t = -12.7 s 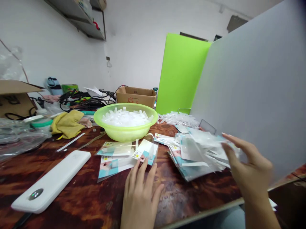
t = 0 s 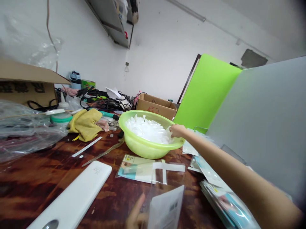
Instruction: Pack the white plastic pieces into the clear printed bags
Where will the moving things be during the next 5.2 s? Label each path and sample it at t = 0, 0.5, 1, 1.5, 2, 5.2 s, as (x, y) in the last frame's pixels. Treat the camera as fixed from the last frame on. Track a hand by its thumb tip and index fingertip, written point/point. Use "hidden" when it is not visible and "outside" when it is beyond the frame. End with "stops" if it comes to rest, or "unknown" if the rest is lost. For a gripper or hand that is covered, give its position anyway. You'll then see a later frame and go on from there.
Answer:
clear printed bag: hidden hidden (152, 210) (185, 227) outside hidden
clear printed bag: (139, 169) (139, 169) (139, 169) (139, 169) (139, 169) outside
white plastic piece: (169, 132) (167, 132) (171, 130) outside outside hidden
right hand: (170, 136)/(170, 133) (169, 135)/(169, 132) (170, 134)/(171, 131) outside unknown

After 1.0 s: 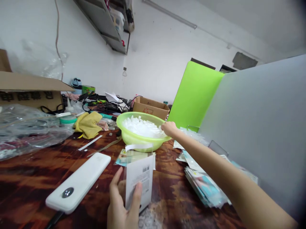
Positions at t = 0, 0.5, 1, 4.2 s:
clear printed bag: (140, 182) (161, 189) (211, 227) hidden
clear printed bag: (130, 158) (130, 158) (130, 158) (160, 198)
white plastic piece: (162, 128) (233, 183) outside hidden
left hand: (135, 181)/(121, 170) (158, 197)/(155, 188) (193, 227)/(204, 213) (156, 207)/(152, 184)
right hand: (161, 132)/(162, 129) (250, 187)/(246, 184) outside outside/(252, 218)

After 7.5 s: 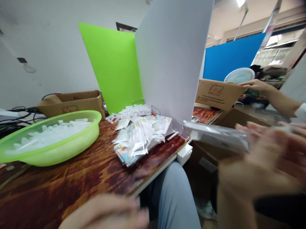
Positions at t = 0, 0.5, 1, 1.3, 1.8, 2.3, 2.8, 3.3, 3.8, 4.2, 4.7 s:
bunch of filled clear bags: hidden hidden (160, 121) (161, 122) (164, 121) (163, 123) (162, 125) (162, 124) (164, 125) (161, 125) (175, 115)
bunch of filled clear bags: hidden hidden (139, 130) (139, 130) (139, 130) (137, 129) (138, 130) (140, 117) (143, 122) (141, 121) (127, 96)

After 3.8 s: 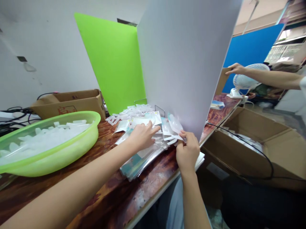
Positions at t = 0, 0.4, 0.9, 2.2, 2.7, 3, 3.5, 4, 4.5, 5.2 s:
bunch of filled clear bags: (172, 128) (167, 129) (188, 119) outside (227, 77) (212, 108) (212, 108) (212, 108) hidden hidden
bunch of filled clear bags: (146, 124) (144, 122) (128, 95) (206, 102) (197, 103) (197, 103) hidden hidden hidden hidden
clear printed bag: hidden hidden hidden hidden hidden hidden hidden (129, 138) (124, 139) (116, 109)
clear printed bag: hidden hidden hidden hidden (165, 129) (165, 129) (165, 129) (165, 129) (162, 129) (177, 119)
left hand: (153, 137)/(156, 128) (146, 128)/(152, 121) (105, 90)/(113, 80) (250, 119)/(242, 114) unknown
right hand: (182, 139)/(178, 137) (176, 138)/(169, 128) (201, 126)/(196, 124) outside (229, 80)/(231, 74) (221, 116)/(221, 115) outside (174, 165)/(174, 172) (165, 132)/(164, 126) (181, 116)/(181, 118)

